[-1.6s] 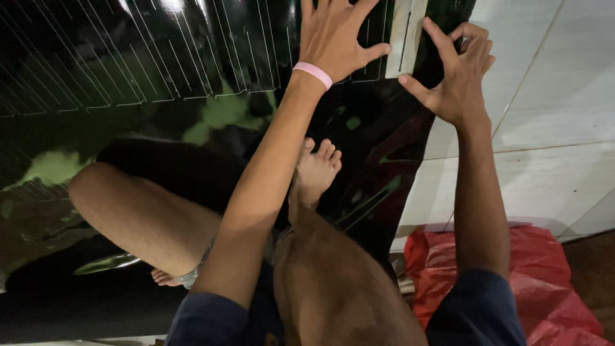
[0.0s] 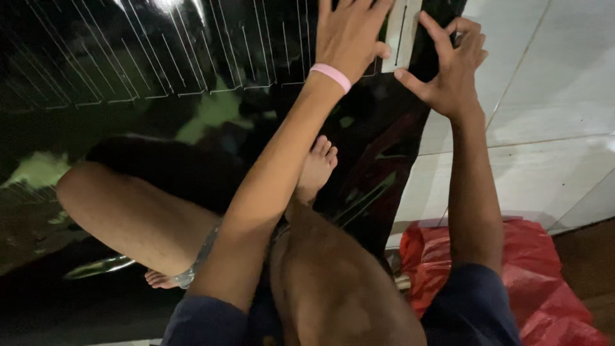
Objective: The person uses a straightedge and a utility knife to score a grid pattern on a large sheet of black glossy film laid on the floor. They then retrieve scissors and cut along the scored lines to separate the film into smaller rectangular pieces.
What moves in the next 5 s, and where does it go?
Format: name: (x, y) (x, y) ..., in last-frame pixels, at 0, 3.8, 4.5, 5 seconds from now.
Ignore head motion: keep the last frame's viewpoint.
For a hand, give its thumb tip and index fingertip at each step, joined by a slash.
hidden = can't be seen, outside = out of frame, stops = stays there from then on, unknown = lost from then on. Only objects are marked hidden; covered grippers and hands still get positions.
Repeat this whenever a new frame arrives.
pale slotted straightedge template: (402, 25) (413, 20) (369, 162) (369, 162)
thin pen-like scoring tool: (457, 39) (395, 84) hidden hidden
left hand: (385, 40)/outside (387, 49)/outside (182, 143)/(174, 130) (30, 173)/(38, 178)
right hand: (398, 79)/(427, 27) (431, 96)/(424, 93) (271, 152)/(268, 137) (163, 120)/(147, 88)

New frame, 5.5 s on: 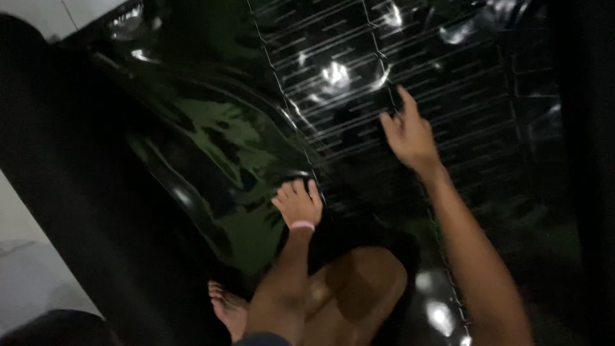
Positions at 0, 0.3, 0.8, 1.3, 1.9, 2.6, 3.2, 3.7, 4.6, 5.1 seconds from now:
thin pen-like scoring tool: hidden hidden (339, 59) (361, 90) (381, 149) hidden hidden (440, 334) hidden hidden
left hand: (311, 182)/(301, 184) (317, 201)/(305, 197) (314, 211)/(301, 215) (310, 205)/(297, 213) (304, 190)/(292, 190) (308, 163)/(291, 163) (299, 154)/(282, 155) (291, 145)/(274, 146) (304, 150)/(283, 143) (286, 112)/(278, 103)
right hand: (385, 119)/(405, 87) (337, 27)/outside (330, 48)/(366, 24) (354, 80)/(390, 68) (381, 140)/(416, 143) (428, 238)/(455, 240) (434, 296)/(455, 297) (447, 332)/(462, 341) (441, 315)/(468, 337) (363, 230)/(385, 232)

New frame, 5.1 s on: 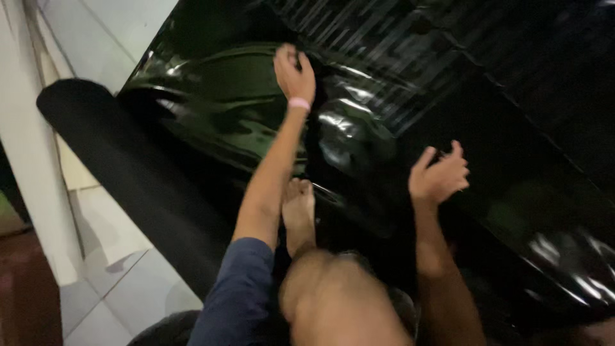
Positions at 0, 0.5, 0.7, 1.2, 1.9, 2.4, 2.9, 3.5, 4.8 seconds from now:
pale slotted straightedge template: outside outside outside outside outside outside outside (461, 161) (445, 131)
left hand: (304, 56)/(293, 49) (264, 33)/outside (266, 47)/(278, 13) (303, 71)/(329, 58) (347, 117)/(376, 110) (331, 129)/(367, 115) (340, 132)/(372, 119) (350, 138)/(380, 124) (403, 153)/(442, 120)
right hand: (430, 151)/(458, 143) (447, 168)/(473, 167) (448, 170)/(476, 169) (452, 166)/(478, 159) (552, 318)/(590, 331) outside outside (413, 191)/(437, 192) (400, 165)/(440, 152)

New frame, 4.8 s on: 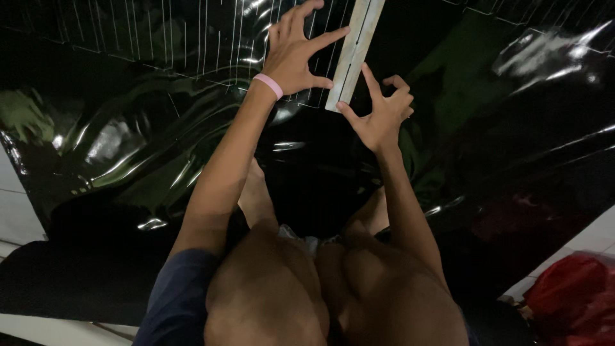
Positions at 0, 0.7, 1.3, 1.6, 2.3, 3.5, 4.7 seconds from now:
pale slotted straightedge template: (357, 43) (359, 43) (362, 42) (369, 35) (369, 31) (362, 47) (386, 57)
left hand: (331, 94)/(346, 36) (333, 93)/(348, 36) (337, 90)/(352, 39) (339, 94)/(365, 63) (338, 93)/(371, 62) (333, 98)/(364, 42) (358, 104)/(377, 41)
right hand: (336, 109)/(365, 70) (338, 108)/(365, 70) (346, 106)/(372, 72) (407, 59)/(399, 46) (384, 37)/(385, 30) (374, 128)/(362, 121) (362, 124)/(390, 85)

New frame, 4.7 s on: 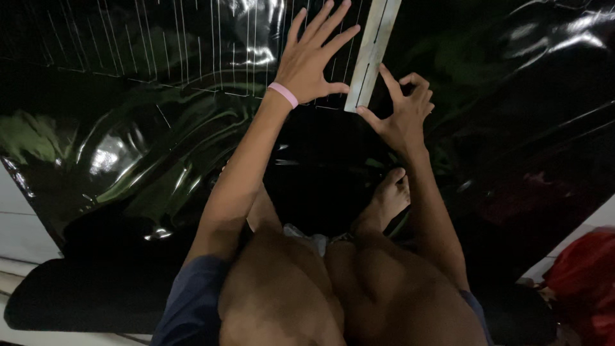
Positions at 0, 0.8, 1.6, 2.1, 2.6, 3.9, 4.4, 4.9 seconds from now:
pale slotted straightedge template: (374, 42) (375, 42) (379, 37) (380, 34) (377, 26) (375, 49) (373, 49) (406, 47)
left hand: (350, 95)/(361, 27) (350, 94)/(365, 32) (359, 100)/(377, 83) (355, 92)/(380, 67) (356, 73)/(380, 39) (353, 93)/(380, 31) (355, 100)/(373, 20) (323, 96)/(353, 37)
right hand: (356, 115)/(382, 71) (356, 113)/(382, 70) (392, 79)/(384, 71) (377, 92)/(370, 90) outside/(444, 6) (407, 112)/(395, 100) (386, 124)/(379, 119) (385, 118)/(412, 76)

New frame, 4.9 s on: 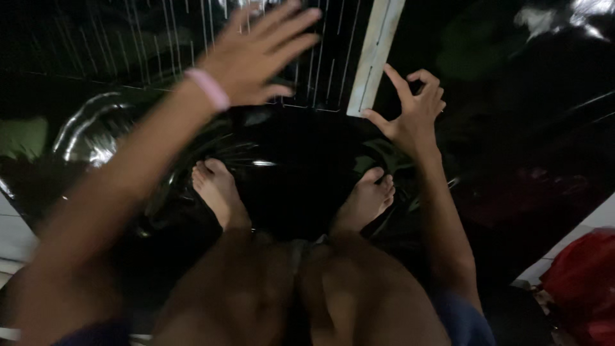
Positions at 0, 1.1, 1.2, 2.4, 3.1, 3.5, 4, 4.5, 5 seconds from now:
pale slotted straightedge template: (380, 40) (370, 50) (370, 50) (375, 27) (372, 54) (368, 53) (404, 62) stops
left hand: (290, 96)/(314, 33) (348, 105)/(363, 41) (346, 103)/(362, 39) (376, 65)/(385, 45) (347, 97)/(372, 27) (349, 99)/(364, 19) (379, 110)/(404, 37) (378, 99)/(391, 37) (377, 99)/(392, 36)
right hand: (362, 116)/(388, 71) (357, 116)/(383, 69) (359, 115)/(385, 69) outside/(451, 9) (394, 127)/(380, 124) (390, 59)/(383, 56) (411, 110)/(425, 88) (385, 125)/(414, 82) (384, 124)/(412, 79)

